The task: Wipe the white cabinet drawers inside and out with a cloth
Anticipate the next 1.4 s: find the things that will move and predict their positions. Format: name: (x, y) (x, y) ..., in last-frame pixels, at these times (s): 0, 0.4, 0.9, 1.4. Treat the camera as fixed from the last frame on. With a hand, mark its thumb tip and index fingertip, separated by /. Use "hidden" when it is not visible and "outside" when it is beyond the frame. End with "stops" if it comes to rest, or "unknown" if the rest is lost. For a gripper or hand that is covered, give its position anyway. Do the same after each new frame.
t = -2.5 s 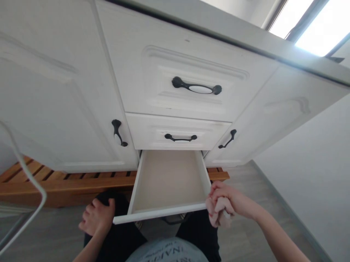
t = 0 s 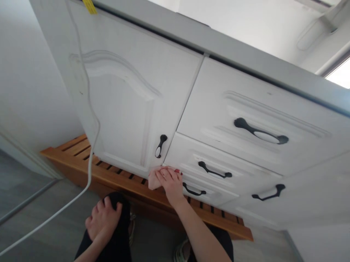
pink patterned cloth: (159, 177) (211, 198) (181, 186) (163, 188)
right hand: (162, 179)/(155, 173) (218, 202)/(211, 193) (188, 187)/(183, 179) (164, 186)/(160, 183)

